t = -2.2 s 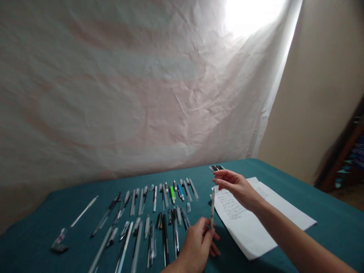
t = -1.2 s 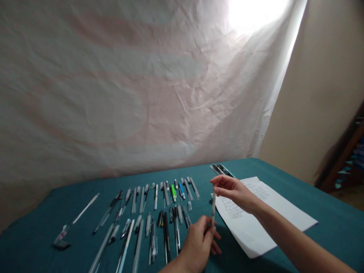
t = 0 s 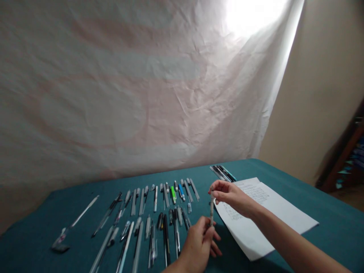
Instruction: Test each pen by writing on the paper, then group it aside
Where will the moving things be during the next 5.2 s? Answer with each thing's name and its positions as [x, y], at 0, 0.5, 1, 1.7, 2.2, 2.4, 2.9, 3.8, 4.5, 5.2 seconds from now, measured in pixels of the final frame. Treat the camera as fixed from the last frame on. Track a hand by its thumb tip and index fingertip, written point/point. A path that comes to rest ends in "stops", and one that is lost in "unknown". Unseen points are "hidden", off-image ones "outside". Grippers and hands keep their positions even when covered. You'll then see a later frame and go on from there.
white and pale blue pen: [212, 209] [211, 208] [211, 208] [213, 212] [252, 205] [264, 209] stops
left hand: [215, 226]/[217, 227] [214, 226]/[216, 227] [215, 227]/[216, 229] [218, 227]/[219, 230] [242, 251]/[242, 236] [253, 261]/[246, 235] [248, 258]/[243, 235] unknown
right hand: [214, 193]/[211, 191] [214, 188]/[208, 191] [213, 189]/[206, 191] [221, 197]/[210, 190] [243, 206]/[237, 204] [247, 207]/[246, 210] [249, 208]/[253, 214] stops

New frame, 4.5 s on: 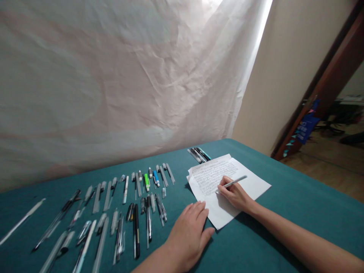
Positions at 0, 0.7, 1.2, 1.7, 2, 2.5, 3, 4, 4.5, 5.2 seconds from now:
white and pale blue pen: [232, 184] [232, 183] [233, 181] [232, 185] [235, 183] [227, 205] [222, 210] [211, 207] [202, 190] [206, 154]
short translucent pen cap: [164, 193] [164, 193] [164, 193] [171, 193] [175, 193] [191, 184] [190, 186] [188, 183] [186, 186] hidden
left hand: [214, 232]/[213, 212] [214, 232]/[213, 212] [206, 224]/[208, 210] [166, 192]/[166, 192] [174, 194]/[175, 189] [194, 184]/[193, 184] [193, 186]/[192, 186] [190, 186]/[188, 185] [185, 184]/[183, 185] [185, 184]/[186, 186]
right hand: [219, 187]/[222, 191] [219, 187]/[222, 191] [219, 184]/[221, 187] [222, 181]/[217, 184] [225, 178]/[221, 180] [223, 206]/[212, 196] [221, 211]/[208, 204] [209, 204]/[196, 199] [212, 190]/[210, 192] [209, 156]/[211, 158]

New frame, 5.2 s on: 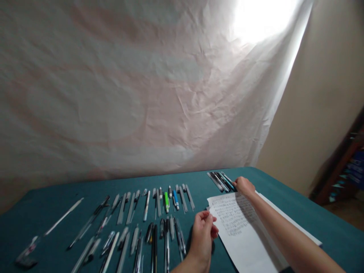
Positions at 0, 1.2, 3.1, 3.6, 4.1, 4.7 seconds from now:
clear pen barrel: [190, 197] [189, 193] [185, 200] [189, 201] [195, 207] [200, 215]
left hand: [211, 213]/[210, 215] [207, 215]/[210, 217] [197, 199]/[195, 201] [201, 203]/[199, 204] [205, 207]/[203, 207] [214, 217]/[211, 212]
right hand: [233, 183]/[235, 186] [192, 199]/[191, 190] unknown

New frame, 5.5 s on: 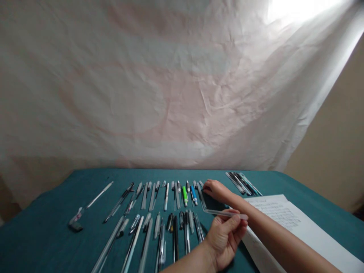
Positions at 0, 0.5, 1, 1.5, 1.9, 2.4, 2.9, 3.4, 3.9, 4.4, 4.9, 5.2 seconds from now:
small black pen end plug: hidden hidden [248, 213] [254, 226] [257, 226] [256, 227] [256, 227] [255, 227] [256, 227] [255, 226] [256, 226] hidden
left hand: [238, 218]/[237, 213] [238, 216]/[235, 214] [238, 217]/[234, 215] [245, 220]/[240, 216] [247, 221]/[241, 217] [248, 222]/[242, 218] [248, 222]/[243, 219] [248, 222]/[246, 221] stops
right hand: [205, 190]/[204, 191] [212, 193]/[210, 190] [247, 215]/[245, 214] [255, 232]/[252, 229] [258, 232]/[252, 227] [257, 231]/[254, 229] [258, 232]/[254, 229] [258, 232]/[253, 230] [256, 232]/[251, 226] [256, 229]/[252, 235] [258, 229]/[254, 233] [257, 228]/[254, 238]

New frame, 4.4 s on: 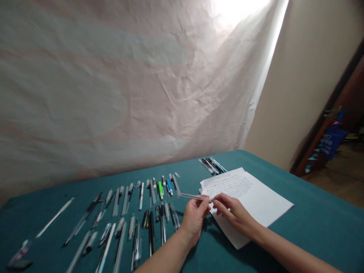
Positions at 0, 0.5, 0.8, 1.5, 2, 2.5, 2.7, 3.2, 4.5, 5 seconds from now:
clear pen barrel: [196, 197] [196, 197] [196, 198] [197, 198] [196, 197] [197, 197] [197, 197] [203, 196] [248, 193] [247, 195]
small black pen end plug: [213, 200] [213, 200] hidden hidden hidden hidden hidden hidden [260, 186] [258, 188]
left hand: [209, 199]/[209, 198] [209, 199]/[209, 198] [210, 200]/[210, 199] [211, 200]/[210, 199] [211, 200]/[211, 199] [211, 200]/[211, 198] [211, 200]/[211, 199] [215, 202]/[218, 206] [235, 243]/[233, 230] [236, 243]/[233, 230]
right hand: [216, 202]/[214, 208] [216, 202]/[215, 206] [216, 201]/[216, 210] [216, 201]/[217, 211] [216, 199]/[217, 214] [216, 199]/[218, 213] [217, 199]/[218, 211] [222, 197]/[215, 193] [235, 196]/[238, 202] [235, 198]/[238, 203]

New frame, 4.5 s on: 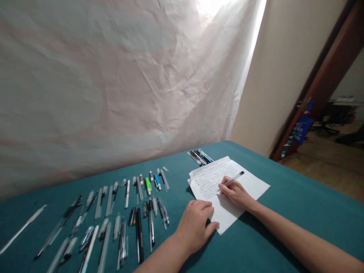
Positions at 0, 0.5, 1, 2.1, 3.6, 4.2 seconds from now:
clear pen barrel: [231, 180] [231, 183] [231, 183] hidden [216, 215] [213, 216]
clear pen cap: [166, 169] [166, 169] [166, 169] [168, 173] [186, 185] [187, 188]
left hand: [220, 228]/[217, 216] [220, 228]/[218, 216] [219, 228]/[218, 217] [216, 232]/[214, 217] [188, 187]/[189, 185] [185, 185]/[188, 187]
right hand: [220, 185]/[223, 190] [220, 187]/[223, 191] [220, 187]/[223, 192] [168, 173]/[162, 168] [205, 216]/[195, 200] [204, 209]/[198, 208]

